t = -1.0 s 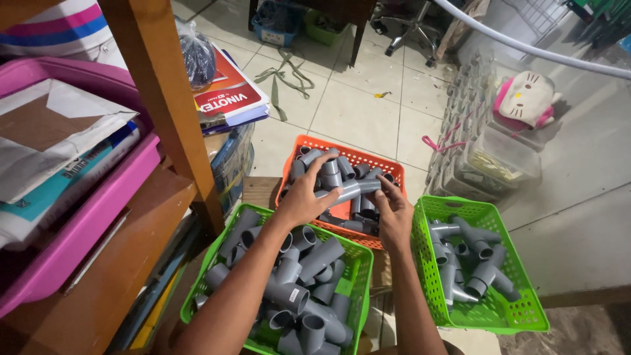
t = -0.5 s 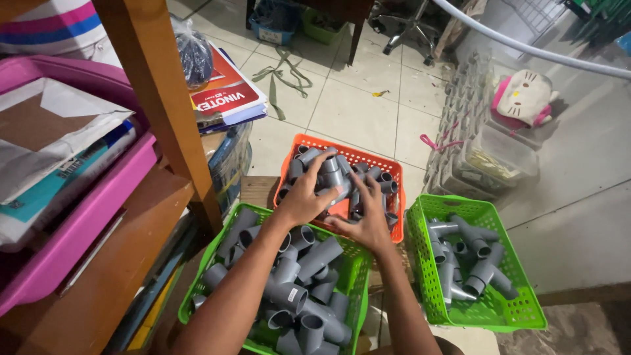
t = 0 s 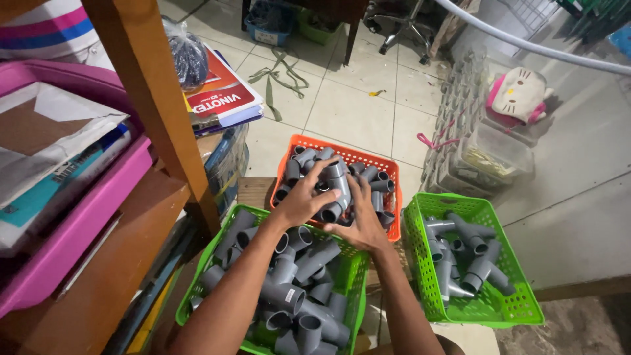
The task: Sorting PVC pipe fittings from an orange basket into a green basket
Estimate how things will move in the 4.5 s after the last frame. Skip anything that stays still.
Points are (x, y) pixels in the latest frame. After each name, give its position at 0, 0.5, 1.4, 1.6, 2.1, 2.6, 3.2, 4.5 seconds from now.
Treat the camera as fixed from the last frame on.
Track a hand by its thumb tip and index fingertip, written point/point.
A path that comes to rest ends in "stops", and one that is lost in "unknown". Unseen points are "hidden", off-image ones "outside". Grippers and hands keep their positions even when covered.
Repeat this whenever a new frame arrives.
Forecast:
gray PVC tee with inserted pipe: (336, 190) (381, 195) (469, 259) stops
gray PVC tee with white label: (317, 259) (317, 259) (317, 259) (317, 259) (339, 251) (332, 181) stops
short gray PVC pipe piece: hidden hidden (376, 202) (376, 202) (376, 202) (370, 198) (366, 194) (354, 169)
left hand: (344, 200)/(346, 161) (330, 174)/(335, 152) (322, 163)/(328, 157) (322, 166)/(330, 157) (322, 165)/(328, 161) (342, 190)/(336, 184) (329, 171)/(328, 174) (341, 185)/(335, 169)
right hand: (320, 232)/(343, 175) (355, 229)/(390, 183) (423, 253)/(450, 224) (350, 273)/(349, 239) (361, 247)/(358, 244) (364, 182)/(362, 173) (356, 203)/(366, 185) (372, 181)/(368, 160)

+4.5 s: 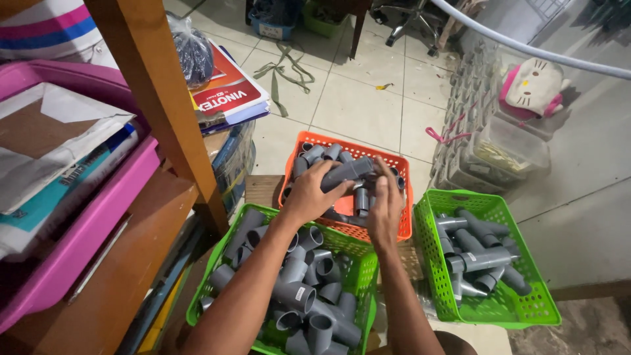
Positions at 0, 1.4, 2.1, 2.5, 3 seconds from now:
gray PVC tee with white label: (340, 176) (320, 162) (330, 174) (330, 175) (343, 175)
short gray PVC pipe piece: (362, 200) (362, 205) (354, 196) (357, 185) hidden
left hand: (350, 184)/(343, 167) (324, 162)/(311, 135) (337, 173)/(322, 148) (338, 171)/(319, 149) (329, 163)/(313, 153)
right hand: (383, 179)/(377, 157) (358, 214)/(354, 199) (368, 186)/(361, 176) (327, 204)/(375, 171) (350, 197)/(368, 159)

